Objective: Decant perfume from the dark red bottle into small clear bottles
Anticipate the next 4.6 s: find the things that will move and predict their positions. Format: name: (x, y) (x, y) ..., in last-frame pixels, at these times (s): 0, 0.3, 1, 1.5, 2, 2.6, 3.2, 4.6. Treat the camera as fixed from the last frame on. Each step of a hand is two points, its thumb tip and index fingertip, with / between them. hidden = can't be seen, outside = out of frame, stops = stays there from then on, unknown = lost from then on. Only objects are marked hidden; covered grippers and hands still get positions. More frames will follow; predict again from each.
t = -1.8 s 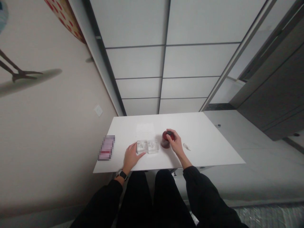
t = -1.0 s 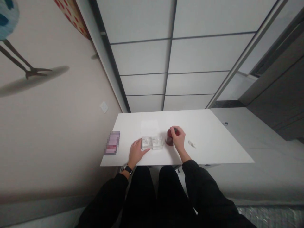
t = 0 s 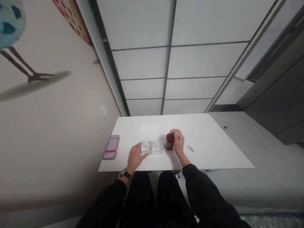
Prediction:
right hand: (176, 132)/(170, 135) (171, 131)/(171, 134) (177, 132)/(169, 135) (171, 132)/(172, 133) (168, 134)/(173, 132) (169, 134)/(172, 133) (170, 133)/(170, 135) (150, 161)/(148, 151)

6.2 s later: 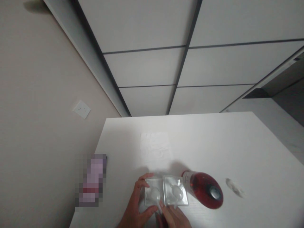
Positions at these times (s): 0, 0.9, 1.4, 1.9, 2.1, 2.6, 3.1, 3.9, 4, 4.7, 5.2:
small clear square bottle: (153, 191) (154, 198) (154, 197) (154, 200) (154, 198) (153, 195) (152, 194) (157, 208) stops
small clear square bottle: (175, 191) (175, 191) (175, 191) (175, 191) (175, 191) (175, 191) (175, 191) (175, 191) (175, 191) (173, 191) (173, 196)
white spray pump with tube: (156, 195) (152, 192) (153, 202) (152, 200) (150, 197) (148, 170) (145, 142) stops
white spray pump with tube: (177, 193) (177, 193) (177, 193) (177, 193) (177, 193) (177, 193) (177, 193) (177, 193) (177, 193) (171, 191) (174, 191)
left hand: (153, 207)/(150, 186) (153, 201)/(152, 174) (156, 205)/(157, 187) (155, 203)/(155, 185) (153, 202)/(152, 182) (151, 172)/(147, 159) (147, 142)/(146, 137) (167, 214)/(170, 174) (167, 211)/(169, 172) (175, 210)/(176, 180) (174, 198)/(181, 183)
right hand: (162, 214)/(156, 202) (160, 216)/(155, 196) (160, 215)/(155, 192) (161, 216)/(155, 193) (160, 215)/(155, 193) (160, 213)/(154, 193) (161, 217)/(155, 200) (182, 219)/(184, 200) (182, 214)/(187, 193) (172, 208)/(178, 185) (173, 209)/(177, 186)

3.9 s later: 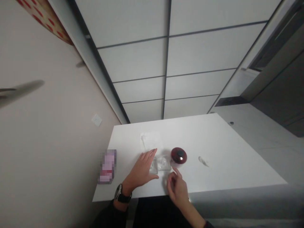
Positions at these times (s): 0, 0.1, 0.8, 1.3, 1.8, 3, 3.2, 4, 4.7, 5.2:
white spray pump with tube: (163, 163) (163, 163) (160, 162) (162, 162) (162, 161) (161, 161) (161, 161) (162, 163) (158, 154) (151, 138)
left hand: (158, 176)/(158, 150) (159, 176)/(158, 151) (163, 172)/(163, 155) (162, 165)/(165, 156) (161, 165)/(165, 158) (165, 172)/(162, 149) (165, 171)/(163, 149) (166, 167)/(166, 159) (160, 155)/(159, 148) (153, 135)/(151, 132)
right hand: (168, 179)/(169, 167) (168, 177)/(171, 163) (163, 177)/(165, 161) (163, 178)/(165, 161) (164, 178)/(166, 162) stops

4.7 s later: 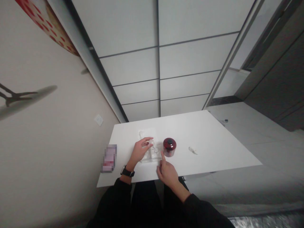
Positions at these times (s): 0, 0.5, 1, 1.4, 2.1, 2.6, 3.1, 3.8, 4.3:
white spray pump with tube: (152, 143) (147, 132) (152, 133) (148, 133) stops
left hand: (153, 144)/(153, 138) (148, 129)/(147, 127) (153, 129)/(153, 129) (149, 130)/(150, 127) (154, 162)/(154, 146) (162, 152)/(163, 140) (169, 143)/(176, 143) (169, 142)/(173, 142) (166, 144)/(166, 143)
right hand: (159, 166)/(161, 152) (159, 166)/(161, 152) (158, 165)/(160, 152) (158, 164)/(161, 151) (165, 147)/(167, 138) stops

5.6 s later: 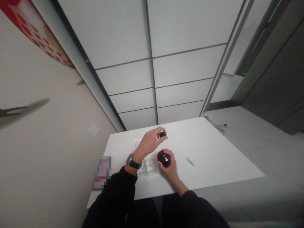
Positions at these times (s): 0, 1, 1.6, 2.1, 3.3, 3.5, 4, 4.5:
dark red bottle: (164, 160) (164, 158) (169, 178) (158, 183) (154, 180) stops
small black cap: (162, 134) (162, 139) (160, 143) stops
small clear square bottle: (141, 168) (141, 168) (140, 168) (137, 176) stops
left hand: (165, 137)/(164, 134) (163, 145)/(167, 138) (143, 177)/(136, 159) (138, 186)/(133, 168) (138, 186)/(139, 164) (138, 186)/(139, 165) (139, 186)/(141, 165) (139, 186)/(142, 165)
right hand: (159, 161)/(163, 152) (159, 162)/(164, 152) (164, 181)/(168, 170) (154, 190)/(157, 175) (146, 188)/(150, 171) stops

